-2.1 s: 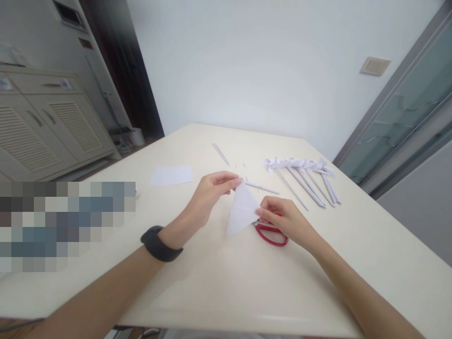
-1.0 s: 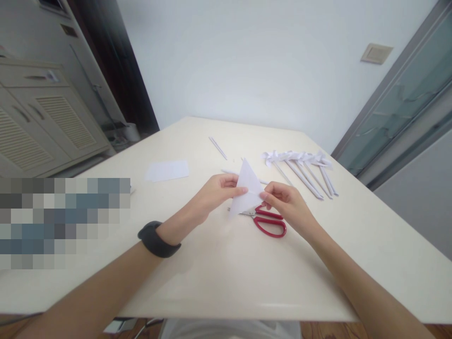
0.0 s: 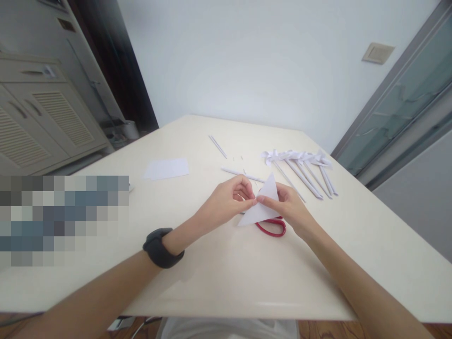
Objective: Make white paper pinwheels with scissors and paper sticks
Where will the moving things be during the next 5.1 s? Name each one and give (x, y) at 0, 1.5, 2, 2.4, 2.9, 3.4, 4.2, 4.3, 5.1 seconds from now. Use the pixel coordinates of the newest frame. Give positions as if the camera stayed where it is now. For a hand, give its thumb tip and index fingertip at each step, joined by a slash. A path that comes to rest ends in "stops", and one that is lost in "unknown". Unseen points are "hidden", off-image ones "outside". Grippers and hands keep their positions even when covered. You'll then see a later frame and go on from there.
creased white paper square: (264, 205) (250, 187) (255, 200) (261, 183) (257, 193) (251, 198) (250, 199) (251, 198) (260, 210)
left hand: (257, 201)/(252, 196) (238, 185)/(240, 188) (248, 194)/(249, 198) (227, 175)/(227, 172) (252, 200)/(265, 173) (255, 192)/(254, 187) (254, 197)/(253, 183) (257, 191)/(256, 182) (266, 202)/(267, 201)
right hand: (260, 196)/(263, 200) (292, 176)/(291, 176) (263, 196)/(261, 197) (276, 184)/(277, 186) (267, 192)/(269, 197) (261, 199)/(254, 201) (268, 194)/(263, 190) stops

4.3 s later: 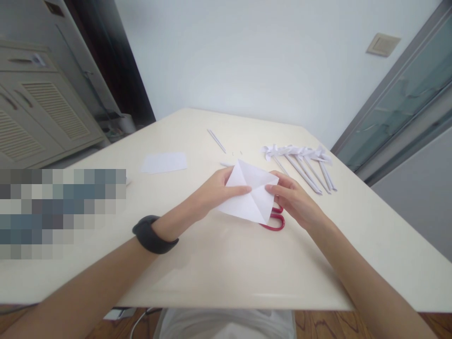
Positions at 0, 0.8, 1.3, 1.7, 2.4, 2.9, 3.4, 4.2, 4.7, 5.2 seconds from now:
creased white paper square: (249, 192) (259, 205) (245, 182) (248, 184) (250, 199) (249, 200) (249, 189) (252, 196) (257, 191) (257, 191)
left hand: (255, 185)/(255, 176) (265, 196)/(266, 196) (251, 183)/(252, 177) (250, 180)/(249, 183) (247, 192)/(246, 197) (252, 192)/(251, 197) (244, 183)/(246, 185) (247, 186)/(249, 190) (240, 182)/(244, 185) (244, 180)/(246, 177)
right hand: (268, 187)/(264, 183) (268, 188)/(263, 183) (258, 193)/(262, 199) (259, 193)/(262, 194) (265, 193)/(262, 192) (261, 195)/(258, 196) (283, 178)/(280, 179) (265, 190)/(264, 192) (272, 184)/(272, 185) (271, 185)/(272, 186)

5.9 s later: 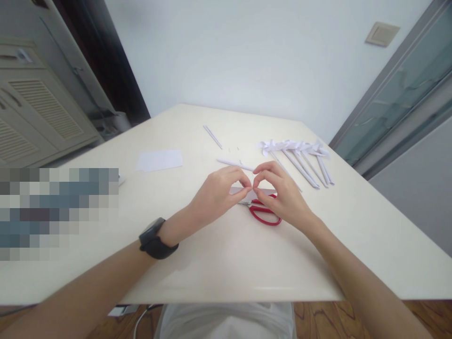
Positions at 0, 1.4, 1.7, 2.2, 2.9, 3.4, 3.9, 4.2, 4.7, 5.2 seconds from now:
creased white paper square: (251, 195) (255, 182) (254, 182) (251, 175) (251, 181) (251, 183) (251, 186) (252, 182) (255, 175) (262, 166)
left hand: (248, 186)/(249, 191) (252, 196)/(258, 167) (252, 199)/(258, 167) (258, 189)/(257, 166) (242, 162)/(260, 171) (245, 172)/(250, 171) (247, 176)/(252, 174) (243, 172)/(250, 170) (244, 175)/(252, 165) (239, 162)/(238, 174)
right hand: (260, 189)/(256, 189) (259, 190)/(255, 194) (258, 188)/(255, 193) (262, 188)/(253, 188) (262, 182)/(253, 178) (262, 184)/(254, 178) (262, 184)/(252, 176) (265, 179)/(257, 173) (269, 176)/(260, 170) (274, 169)/(266, 164)

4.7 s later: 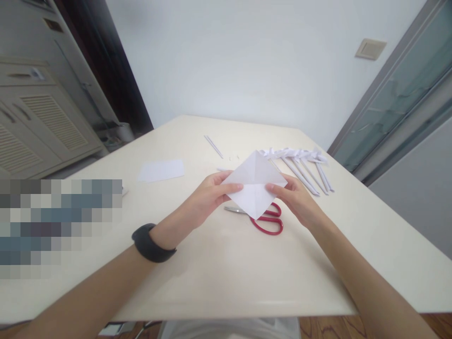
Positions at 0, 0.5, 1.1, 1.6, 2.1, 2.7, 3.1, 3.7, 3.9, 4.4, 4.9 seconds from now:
creased white paper square: (255, 185) (261, 176) (253, 180) (239, 164) (237, 161) (230, 150) (250, 173) (241, 157) (222, 144) (211, 141) (212, 142)
red-handled scissors: (262, 218) (262, 218) (262, 218) (261, 215) (258, 215) (269, 190) (276, 181) (276, 178) (269, 187) (258, 198) (257, 202)
left hand: (244, 185)/(252, 175) (239, 173)/(238, 184) (246, 182)/(236, 197) (233, 169)/(229, 181) (229, 167)/(221, 184) (225, 158)/(219, 170) (243, 180)/(231, 199) (238, 177)/(234, 191) (223, 164)/(220, 177) (217, 161)/(216, 175) (219, 163)/(218, 178)
right hand: (268, 185)/(260, 180) (273, 178)/(266, 174) (276, 174)/(265, 184) (262, 213)/(261, 209) (260, 218)/(261, 213) (270, 184)/(267, 188) (266, 185)/(266, 177) (269, 179)/(269, 174) (265, 181)/(261, 181) (257, 193)/(245, 197) (250, 201)/(247, 200)

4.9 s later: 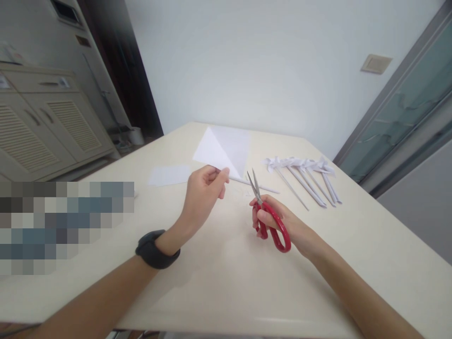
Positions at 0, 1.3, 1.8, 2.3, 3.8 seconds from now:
creased white paper square: (223, 152) (242, 163) stops
left hand: (229, 172)/(227, 187) (243, 184)/(237, 200) stops

